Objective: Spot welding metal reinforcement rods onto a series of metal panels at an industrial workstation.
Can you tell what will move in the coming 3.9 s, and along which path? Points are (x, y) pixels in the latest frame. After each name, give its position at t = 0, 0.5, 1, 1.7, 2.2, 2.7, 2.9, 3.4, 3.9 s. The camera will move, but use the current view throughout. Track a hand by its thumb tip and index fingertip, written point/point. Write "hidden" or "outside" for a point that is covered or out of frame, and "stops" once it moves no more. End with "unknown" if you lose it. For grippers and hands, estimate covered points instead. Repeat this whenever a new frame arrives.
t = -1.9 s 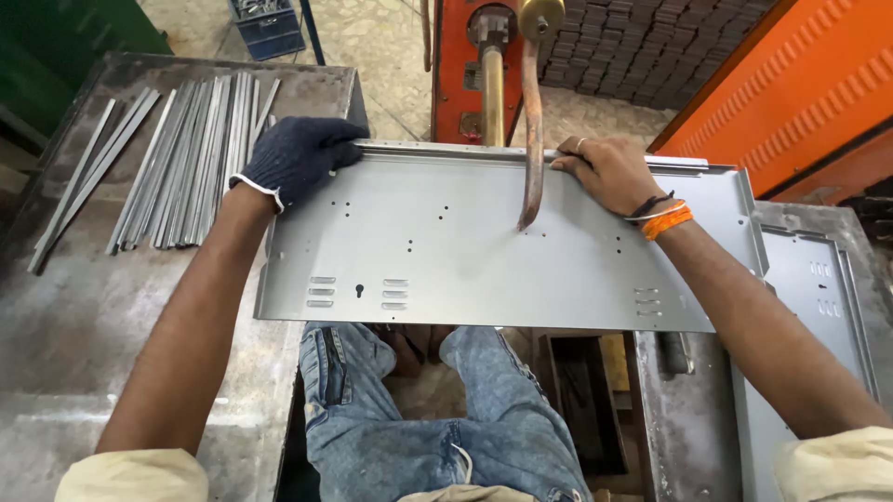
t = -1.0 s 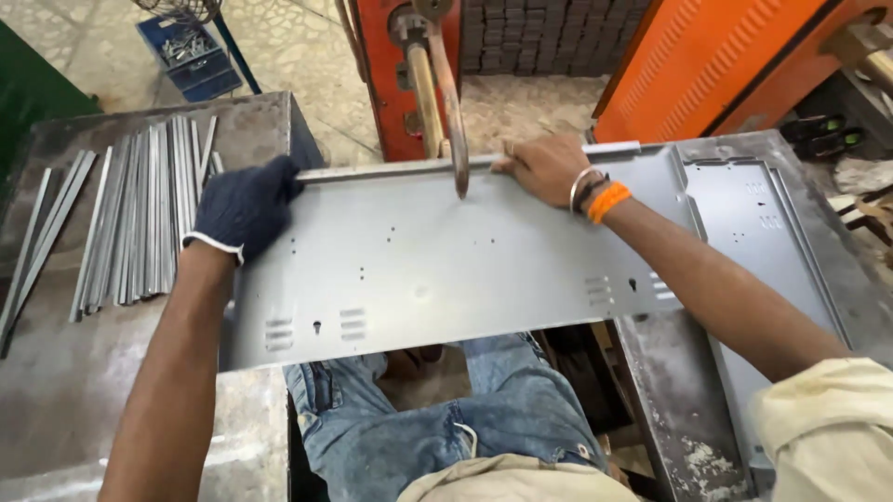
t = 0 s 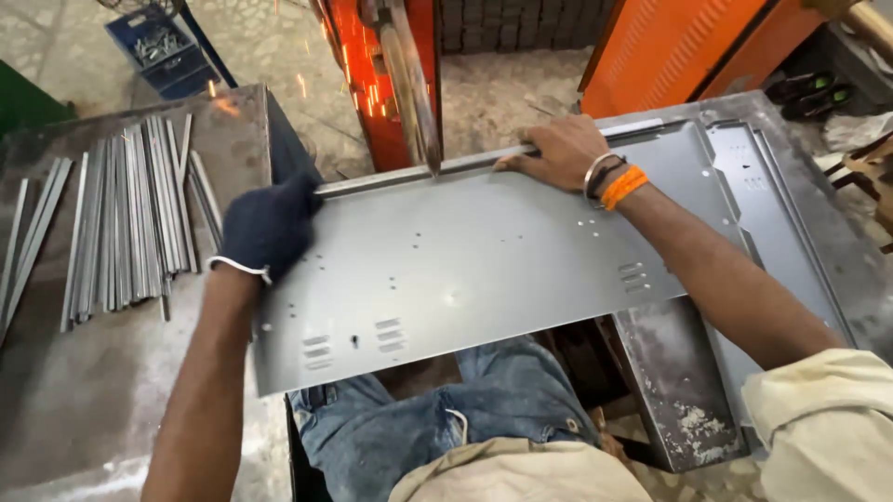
grey vented metal panel: (500, 251) (537, 251) (572, 234) (595, 235) (413, 285) (360, 289) (354, 293) (351, 286) (273, 319)
long metal spacer bar: (481, 159) (517, 162) (546, 151) (558, 152) (394, 196) (416, 185) (412, 189) (410, 179) (326, 211)
thin metal reinforcement rod: (474, 167) (504, 168) (534, 158) (553, 159) (396, 202) (410, 192) (414, 196) (410, 184) (329, 217)
left hand: (311, 203)/(306, 194) (351, 210)/(349, 201) (404, 163)/(394, 132) (392, 144)/(407, 125) (246, 252)/(226, 242) (403, 200)/(390, 190) (403, 197)/(389, 197) (397, 194)/(381, 193) (310, 233)/(294, 225)
right hand: (499, 168)/(543, 159) (541, 171)/(568, 155) (575, 157)/(614, 149) (600, 157)/(636, 141) (510, 162)/(521, 149) (479, 177)/(493, 175) (472, 180)/(497, 178) (478, 174)/(492, 170) (472, 177)/(478, 178)

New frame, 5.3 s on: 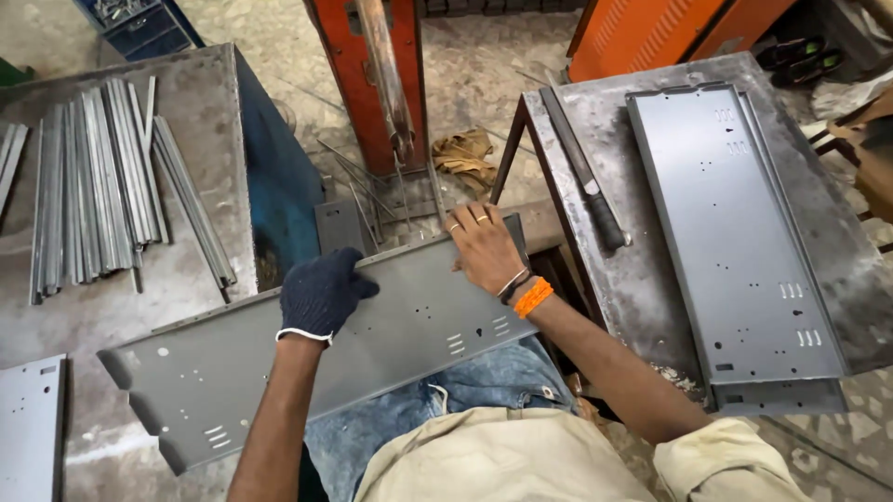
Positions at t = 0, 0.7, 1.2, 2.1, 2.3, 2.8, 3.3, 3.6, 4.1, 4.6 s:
grey vented metal panel: (335, 339) (320, 364) (155, 437) (187, 368) stops
grey vented metal panel: (728, 230) (728, 230) (728, 230) (728, 230) (728, 230) (717, 231) (724, 225) (687, 204) (585, 200) (416, 191)
long metal spacer bar: (398, 252) (385, 269) (484, 253) (438, 253) (538, 238) (661, 308) (691, 230) (651, 222) (710, 158) (546, 124)
thin metal reinforcement rod: (377, 261) (296, 314) outside (91, 396) stops
left hand: (376, 286)/(360, 262) (361, 296)/(341, 281) (115, 388)/(121, 389) (462, 281)/(474, 280) (538, 283)/(537, 260) (561, 296)/(565, 288) (588, 302)/(591, 298) (676, 302)/(669, 281) (515, 273)/(513, 227) (366, 292)/(360, 253)
right hand: (452, 271)/(447, 227) (424, 266)/(420, 257) (564, 299)/(562, 297) (477, 315)/(497, 305) (565, 290)/(579, 297) (652, 291)/(670, 285) (682, 273)/(701, 273) (645, 266)/(637, 271) (661, 248)/(639, 231) (510, 218)/(504, 202)

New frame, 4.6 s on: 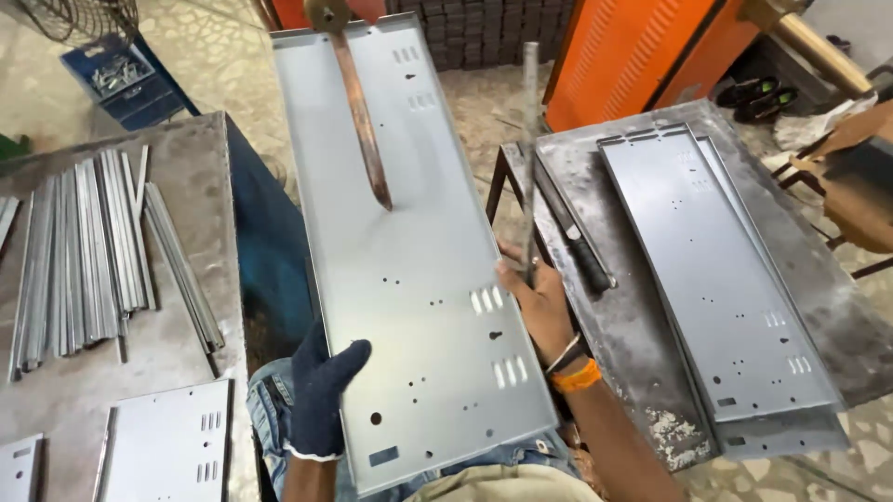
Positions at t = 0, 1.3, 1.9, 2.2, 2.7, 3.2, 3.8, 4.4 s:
grey vented metal panel: (405, 251) (386, 249) (386, 253) (373, 247) (375, 238) (383, 237) (389, 241) (378, 234)
long metal spacer bar: (529, 174) (362, 165) (406, 158) (416, 159) (400, 151) (395, 153) (396, 147) (374, 150)
thin metal reinforcement rod: (179, 290) (179, 290) (179, 290) (174, 293) (109, 350) (225, 269) (382, 159) (367, 159)
left hand: (361, 347)/(354, 306) (216, 210)/(225, 201) (184, 334)/(184, 337) (199, 375)/(194, 383) (123, 464)/(140, 452) unknown
right hand: (500, 265)/(494, 249) (407, 150)/(435, 151) (440, 174)/(450, 163) (442, 175)/(451, 164) (425, 158)/(431, 149) (420, 152)/(426, 146) (414, 139)/(413, 137) (414, 145)/(413, 138)

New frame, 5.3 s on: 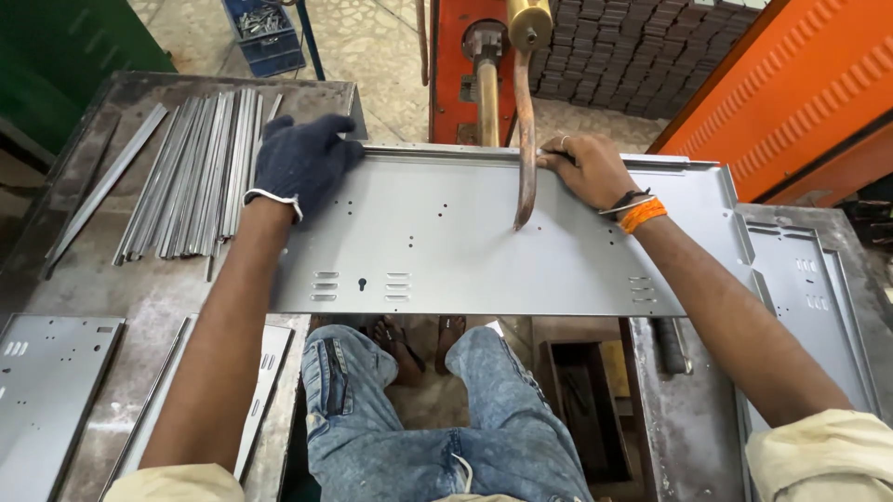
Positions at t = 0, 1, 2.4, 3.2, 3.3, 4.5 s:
grey vented metal panel: (509, 234) (510, 241) (559, 295) (610, 304) (617, 305) (535, 305)
long metal spacer bar: (516, 151) (523, 155) (565, 204) (599, 213) (606, 213) (543, 215)
thin metal reinforcement rod: (502, 158) (507, 160) (555, 209) (589, 218) (596, 219) (539, 222)
left hand: (353, 142)/(348, 125) (362, 156)/(347, 151) (417, 191)/(404, 188) (456, 199)/(445, 196) (467, 193)/(458, 187) (412, 217)/(384, 194)
right hand: (544, 157)/(545, 152) (601, 163)/(611, 164) (590, 215)/(606, 213) (630, 223)/(638, 224) (635, 223)/(650, 224) (597, 231)/(607, 215)

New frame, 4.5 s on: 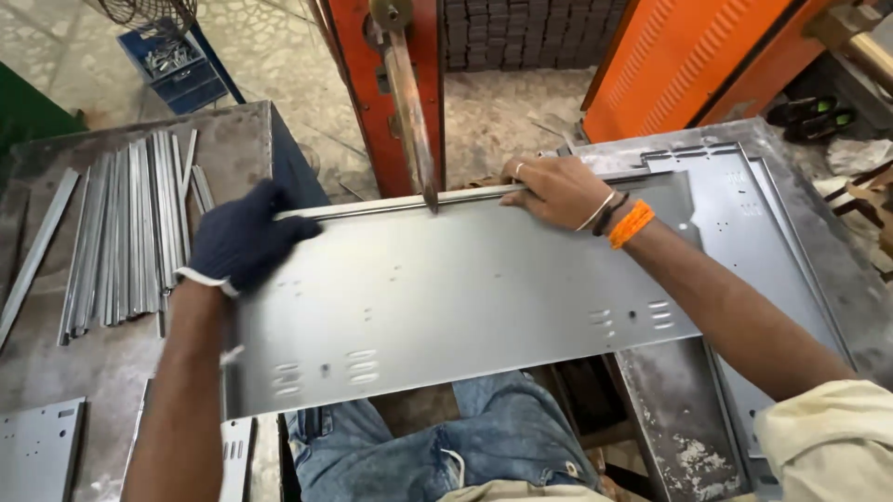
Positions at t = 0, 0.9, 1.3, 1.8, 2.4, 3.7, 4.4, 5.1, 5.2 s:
grey vented metal panel: (467, 286) (353, 306) (353, 307) (268, 325) (270, 325) (337, 388) (299, 412) outside outside
long metal spacer bar: (453, 195) (406, 202) (409, 201) (344, 212) (345, 215) (400, 296) (480, 284) (444, 333) (422, 336)
thin metal reinforcement rod: (453, 202) (405, 208) (410, 208) (349, 219) (350, 220) (384, 312) (350, 326) (37, 488) outside
left hand: (320, 228)/(290, 211) (399, 213)/(383, 215) (405, 209)/(378, 217) (337, 225)/(311, 234) (331, 238)/(296, 248) (389, 321)/(370, 306) (370, 322)/(359, 309) (57, 497)/(53, 500) (86, 489)/(61, 486)
right hand: (509, 198)/(518, 180) (453, 198)/(467, 195) (453, 195)/(461, 191) (481, 187)/(480, 181) (484, 190)/(476, 187) (416, 310)/(425, 284) (559, 276)/(568, 263) (503, 344)/(512, 336) (485, 346)/(493, 339)

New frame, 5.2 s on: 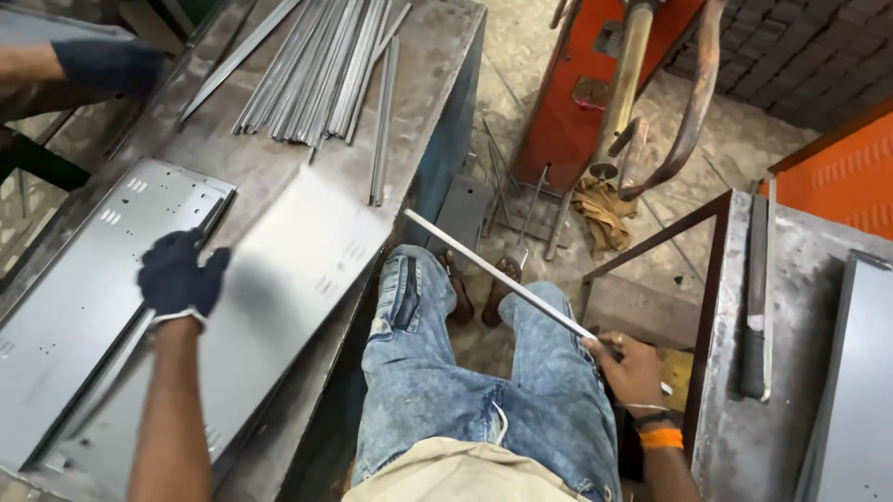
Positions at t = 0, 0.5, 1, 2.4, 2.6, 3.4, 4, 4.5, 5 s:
grey vented metal panel: (237, 342) (400, 247) stops
grey vented metal panel: (854, 390) (854, 390) outside (875, 303) (814, 231) (701, 197) (651, 200) (625, 200) (618, 200)
long metal spacer bar: (530, 297) (618, 286) (805, 494) outside (886, 196) (830, 244) (684, 122) (694, 135) (712, 154)
thin metal reinforcement rod: (119, 363) (261, 235) stops
left hand: (227, 250)/(211, 237) (640, 332)/(648, 313) (737, 401)/(741, 384) (688, 319)/(697, 279) (607, 292)/(607, 253) (518, 149)/(525, 48) (521, 106)/(536, 60) (401, 5)/(407, 15) (371, 192)/(359, 194)
right hand: (587, 342)/(595, 341) (628, 382)/(639, 392) (805, 440)/(817, 454) (835, 385)/(818, 364) (775, 314)/(770, 289) (857, 263)/(871, 250) (718, 139)/(747, 137) (733, 173)/(743, 172) (732, 192)/(751, 197)

